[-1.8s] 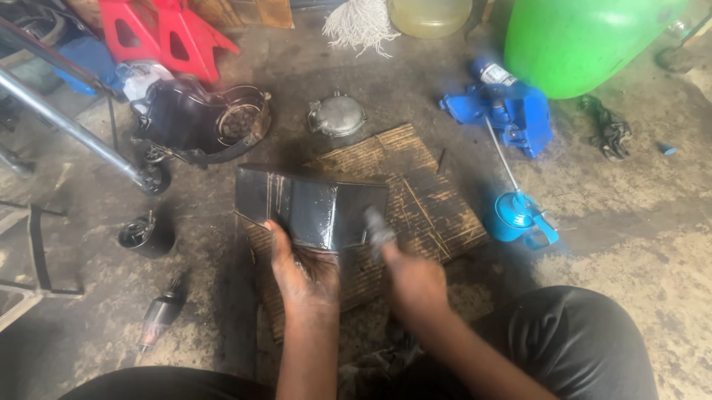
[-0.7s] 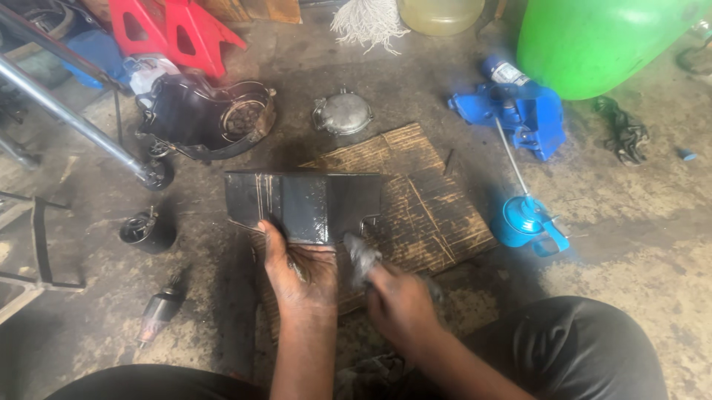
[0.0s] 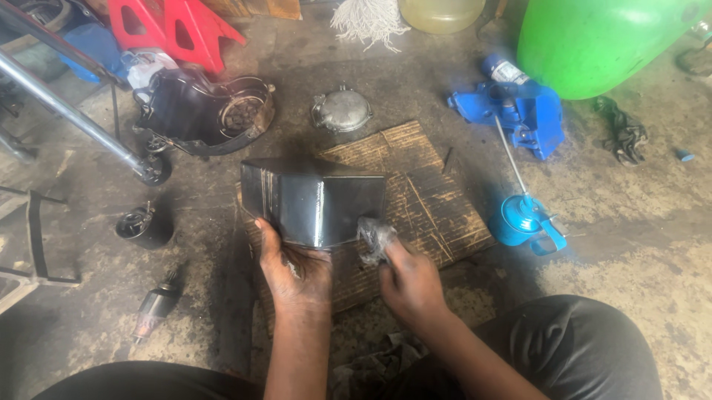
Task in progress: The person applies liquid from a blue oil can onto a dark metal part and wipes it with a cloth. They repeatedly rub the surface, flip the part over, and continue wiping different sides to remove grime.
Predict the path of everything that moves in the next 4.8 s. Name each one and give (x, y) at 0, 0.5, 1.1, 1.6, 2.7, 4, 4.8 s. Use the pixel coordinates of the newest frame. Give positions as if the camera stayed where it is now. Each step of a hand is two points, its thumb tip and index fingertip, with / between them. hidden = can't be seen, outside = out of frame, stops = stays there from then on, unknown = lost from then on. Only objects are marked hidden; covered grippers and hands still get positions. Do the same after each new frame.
black metal cover: (313, 203) (295, 194) (262, 185) (269, 167) (321, 145) (315, 180) (364, 176)
small dark grey rag: (376, 240) (391, 224) (355, 238) (367, 250) (415, 205) (480, 197) (430, 77)
left hand: (256, 221)/(277, 200) (286, 213)/(314, 198) (313, 215)/(338, 200) (331, 218)/(357, 220) (375, 225)/(386, 213) (257, 201)/(280, 195) (279, 212)/(319, 216)
right hand: (394, 261)/(386, 235) (400, 258)/(390, 225) (379, 272)/(369, 255) (402, 267)/(383, 254) (421, 262)/(414, 247) (473, 229)/(468, 208) (467, 126)/(454, 100)

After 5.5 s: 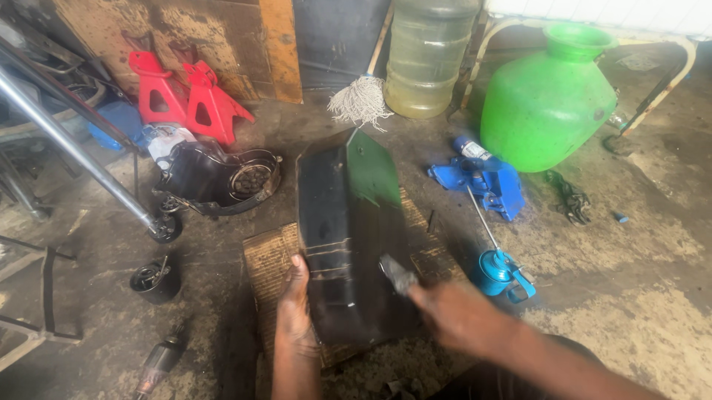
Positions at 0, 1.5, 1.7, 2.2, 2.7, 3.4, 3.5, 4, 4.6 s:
black metal cover: (354, 239) (321, 279) (330, 285) (320, 278) (324, 274) (321, 275) (322, 267) (319, 270) (342, 284)
small dark grey rag: (398, 276) (394, 293) (404, 280) (391, 289) (393, 293) (403, 279) (405, 277) (386, 299) (381, 326)
left hand: (293, 254)/(324, 248) (365, 295)/(355, 282) (382, 295)/(385, 282) (360, 268)/(389, 262) (369, 271)/(392, 267) (385, 281)/(380, 270) (386, 283)/(378, 269) (368, 274)/(367, 285) (332, 261)/(337, 260)
right hand: (436, 318)/(415, 293) (412, 325)/(404, 305) (408, 314)/(408, 294) (399, 320)/(396, 302) (405, 320)/(398, 302) (410, 306)/(406, 291) (412, 297)/(409, 285) (404, 324)/(393, 308) (417, 348)/(401, 336)

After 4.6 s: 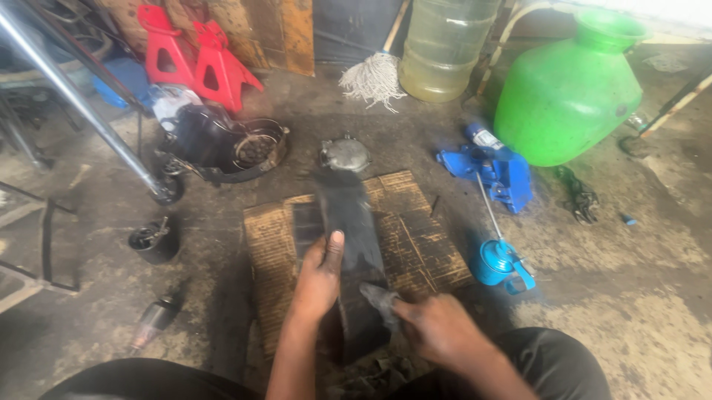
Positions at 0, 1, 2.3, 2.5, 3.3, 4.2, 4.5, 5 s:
black metal cover: (347, 258) (375, 295) (375, 289) (390, 299) (363, 233) (381, 248) (376, 224) (352, 214)
small dark grey rag: (382, 302) (400, 255) (381, 263) (397, 211) (476, 254) (402, 247) (398, 328) (416, 303)
left hand: (339, 233)/(344, 234) (366, 247)/(367, 262) (363, 236)/(378, 268) (375, 241)/(378, 274) (305, 219)/(315, 206) (308, 227)/(327, 218) (295, 220)/(312, 216) (274, 222)/(293, 210)
right hand: (415, 327)/(401, 314) (442, 293)/(404, 265) (431, 283)/(396, 256) (434, 252)/(407, 223) (476, 245)/(468, 242) (454, 268)/(417, 256) (460, 344)/(410, 320) (440, 337)/(425, 325)

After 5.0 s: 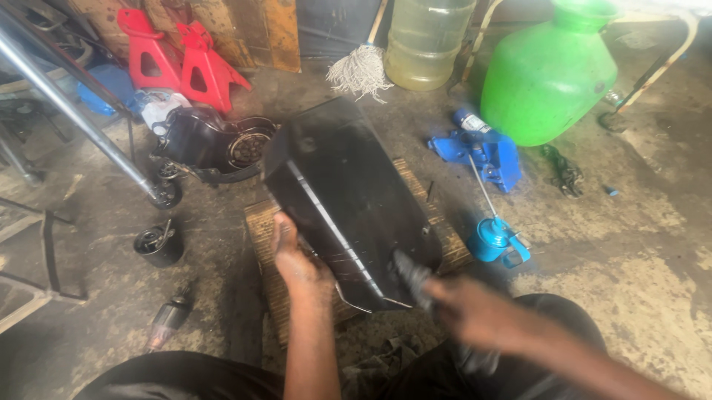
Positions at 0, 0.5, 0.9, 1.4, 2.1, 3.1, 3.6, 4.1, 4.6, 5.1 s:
black metal cover: (350, 203) (324, 216) (355, 231) (360, 224) (377, 222) (383, 217) (382, 219) (392, 223) stops
small dark grey rag: (417, 282) (459, 294) (463, 283) (461, 304) (450, 264) (400, 265) (433, 261) (450, 269) (445, 238) (430, 258)
left hand: (277, 216)/(294, 204) (278, 222)/(287, 208) (367, 257)/(372, 254) (321, 244)/(332, 246) (323, 234)/(335, 225) (367, 229)/(372, 219) (363, 227)/(365, 210) (378, 231)/(385, 218) (384, 226)/(390, 214) (387, 221)/(398, 227)
right hand: (442, 311)/(427, 302) (463, 291)/(453, 258) (465, 284)/(458, 257) (467, 280)/(464, 256) (447, 276)/(441, 266) (415, 289)/(408, 264) (437, 266)/(427, 267) (461, 252)/(450, 243) (444, 254)/(437, 243) (444, 272)/(421, 256)

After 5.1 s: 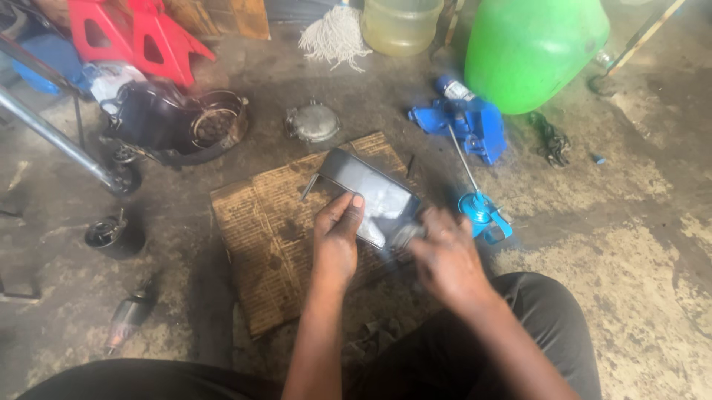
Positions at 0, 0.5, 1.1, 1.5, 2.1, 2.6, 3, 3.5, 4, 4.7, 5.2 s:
black metal cover: (367, 200) (350, 203) (352, 202) (345, 192) (341, 192) (353, 205) (365, 221) (362, 225) (370, 232) (360, 228) (387, 209)
small dark grey rag: (407, 237) (385, 236) (401, 216) (375, 235) (347, 237) (328, 174) (359, 188) (373, 220) (368, 212) (311, 347) (395, 230)
left hand: (359, 198)/(371, 204) (362, 198)/(361, 222) (357, 201)/(367, 200) (338, 199)/(341, 184) (328, 199)/(340, 184) (362, 204)/(374, 206) (366, 214)/(374, 219) (349, 218)/(359, 214) (360, 225)/(368, 240) (336, 219)/(344, 230) (331, 215)/(355, 221)
right hand: (423, 251)/(397, 235) (422, 253)/(423, 249) (419, 238)/(409, 224) (404, 237)/(393, 227) (402, 236)/(383, 224) (403, 192)/(374, 175) (431, 201)/(399, 184) (442, 235)/(413, 215) (432, 224)/(395, 192) (394, 316)/(377, 301) (431, 244)/(410, 214)

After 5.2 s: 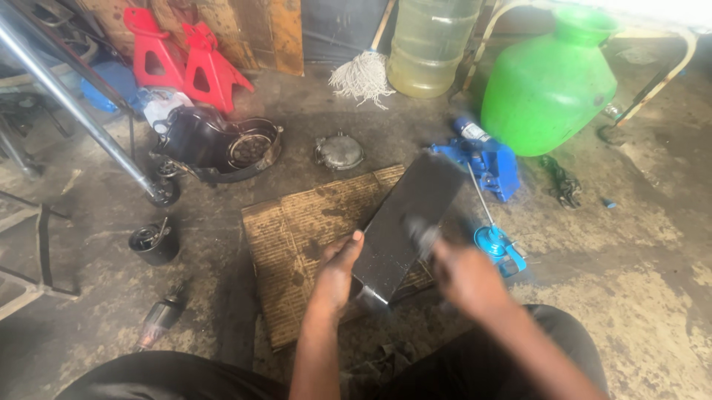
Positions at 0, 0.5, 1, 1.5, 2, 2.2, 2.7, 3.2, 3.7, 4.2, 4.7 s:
black metal cover: (406, 231) (375, 224) (347, 191) (324, 170) (329, 182) (330, 181) (325, 181) (305, 210) (398, 225) (416, 298) (413, 294)
small dark grey rag: (423, 237) (383, 307) (409, 324) (443, 296) (417, 269) (420, 273) (429, 278) stops
larger light grey cloth: (378, 362) (378, 362) (378, 362) (378, 362) (378, 362) (378, 362) (424, 342) (474, 319) (558, 289) (521, 349) (524, 339)
left hand: (357, 233)/(376, 240) (336, 233)/(349, 242) (296, 222)/(313, 214) (263, 237)/(275, 222) (267, 240)/(280, 227) (267, 242)/(279, 228) (258, 238)/(267, 228) (258, 234)/(274, 219) (321, 257)/(337, 252) (360, 278)/(369, 268) (384, 246)/(369, 250)
right hand: (444, 267)/(426, 238) (401, 324)/(387, 298) (414, 340)/(402, 304) (434, 273)/(439, 250) (423, 273)/(426, 273) (422, 283)/(432, 281) (377, 330)/(380, 326) (459, 250)/(450, 253) (602, 242)/(570, 235) (519, 373)/(533, 327) (543, 354)/(550, 321)

